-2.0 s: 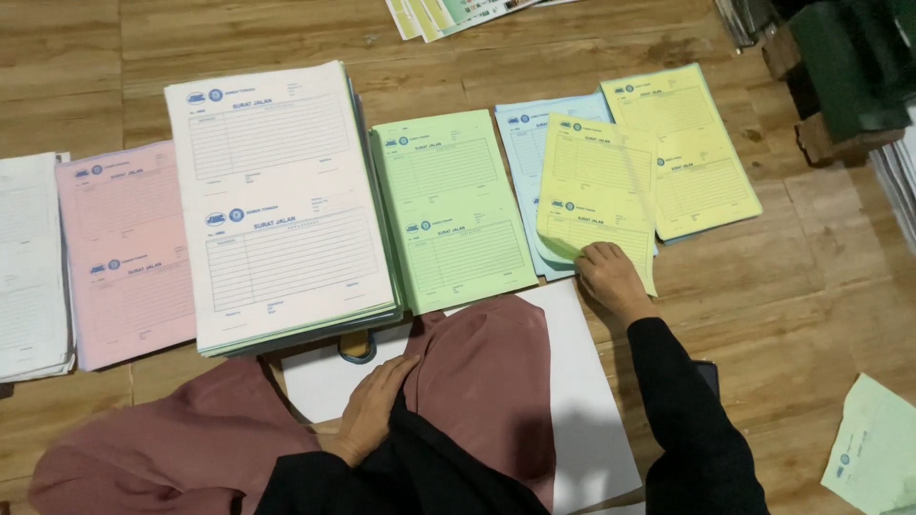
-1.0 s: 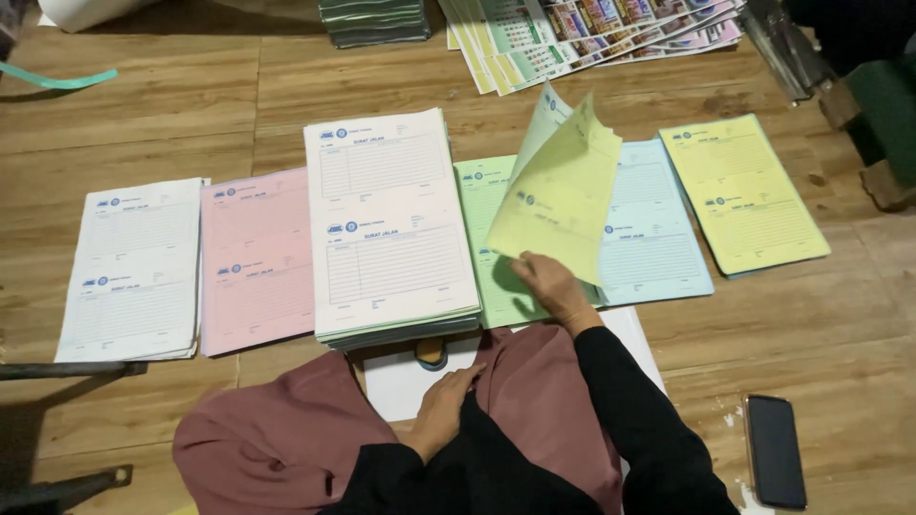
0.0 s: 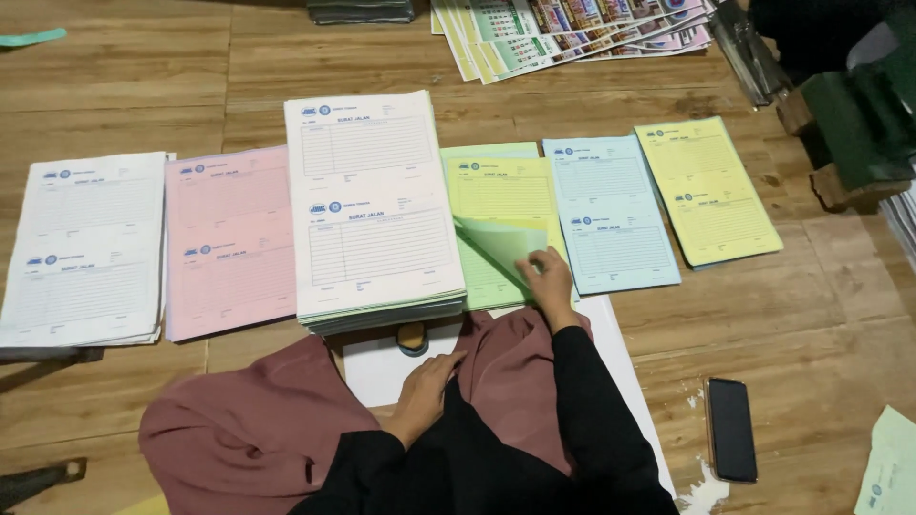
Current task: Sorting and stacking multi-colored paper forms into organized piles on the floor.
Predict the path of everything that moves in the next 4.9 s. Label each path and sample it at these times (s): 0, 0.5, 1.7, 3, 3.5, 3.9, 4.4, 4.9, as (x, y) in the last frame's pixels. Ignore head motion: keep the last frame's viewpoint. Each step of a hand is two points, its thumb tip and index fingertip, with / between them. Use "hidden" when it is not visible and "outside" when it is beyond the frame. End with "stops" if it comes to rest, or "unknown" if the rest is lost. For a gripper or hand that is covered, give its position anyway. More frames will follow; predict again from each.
yellow paper form: (504, 207) (580, 161) (384, 209) (384, 209) (388, 192) (375, 170) (353, 172) (339, 172)
blue paper form: (569, 160) (589, 181) hidden hidden hidden hidden hidden hidden
green paper form: (504, 249) (534, 174) hidden hidden hidden hidden hidden hidden
thick stack of collated forms: (375, 212) (375, 212) (375, 212) (375, 212) (383, 188) (369, 169) (354, 177) (343, 180)
left hand: (453, 377)/(463, 354) (418, 397)/(428, 371) (306, 347)/(314, 336) (267, 127)/(268, 129) (360, 150)/(312, 120) (436, 301)/(427, 200) (322, 248)/(295, 244) (389, 361)/(383, 358)
right hand: (520, 264)/(529, 267) (582, 213)/(601, 187) (714, 0)/outside (445, 175)/(449, 164) (428, 100)/(464, 88) (372, 77)/(383, 49) (463, 223)/(470, 217) (766, 200)/(730, 176)

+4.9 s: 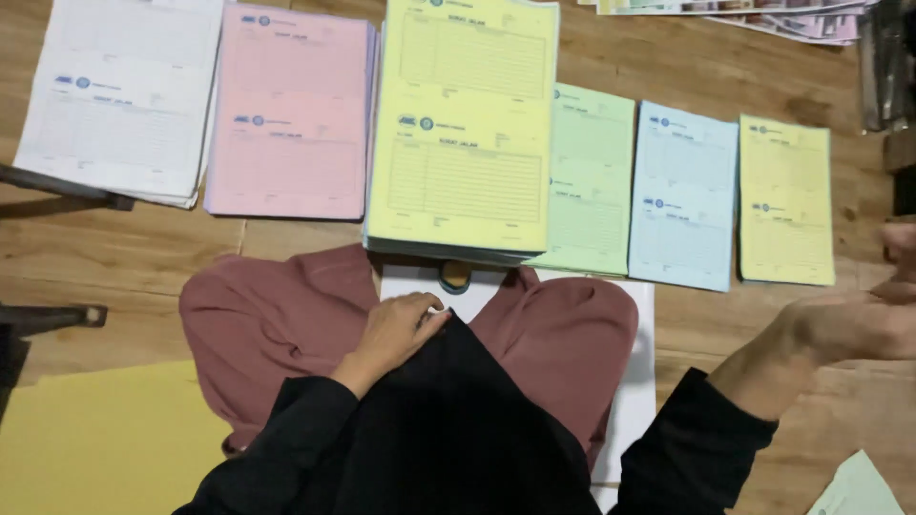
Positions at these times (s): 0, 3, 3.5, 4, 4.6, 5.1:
white paper form: (122, 83) (176, 122) (157, 117) (143, 107) (279, 129) (293, 160)
left hand: (444, 316)/(435, 311) (144, 214)/(138, 205) (144, 211)/(140, 214) (99, 130)/(83, 96) (324, 222)/(332, 205) (334, 244)/(346, 232)
right hand: outside/(900, 239) (613, 167)/(620, 134) (894, 123)/outside (719, 94)/(747, 51) outside (682, 105)/(709, 70)

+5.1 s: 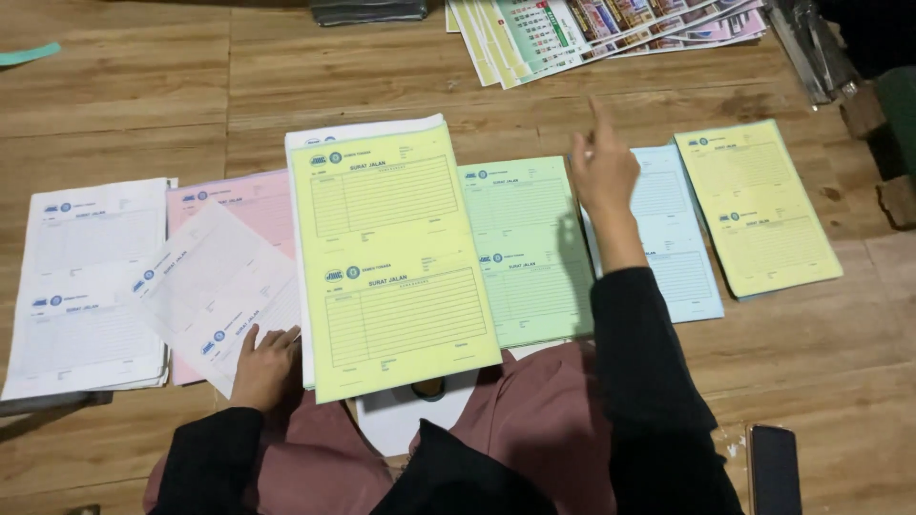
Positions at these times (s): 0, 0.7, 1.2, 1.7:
white paper form: (215, 293) (220, 186) (408, 254) (393, 241)
pink paper form: (250, 207) (162, 66) (303, 270) (327, 291)
left hand: (286, 355)/(296, 338) (239, 226)/(196, 188) (433, 351)/(453, 313) (440, 362)/(451, 316)
right hand: (579, 139)/(593, 100) (697, 303)/(717, 278) (864, 216)/outside (754, 289)/(752, 264)

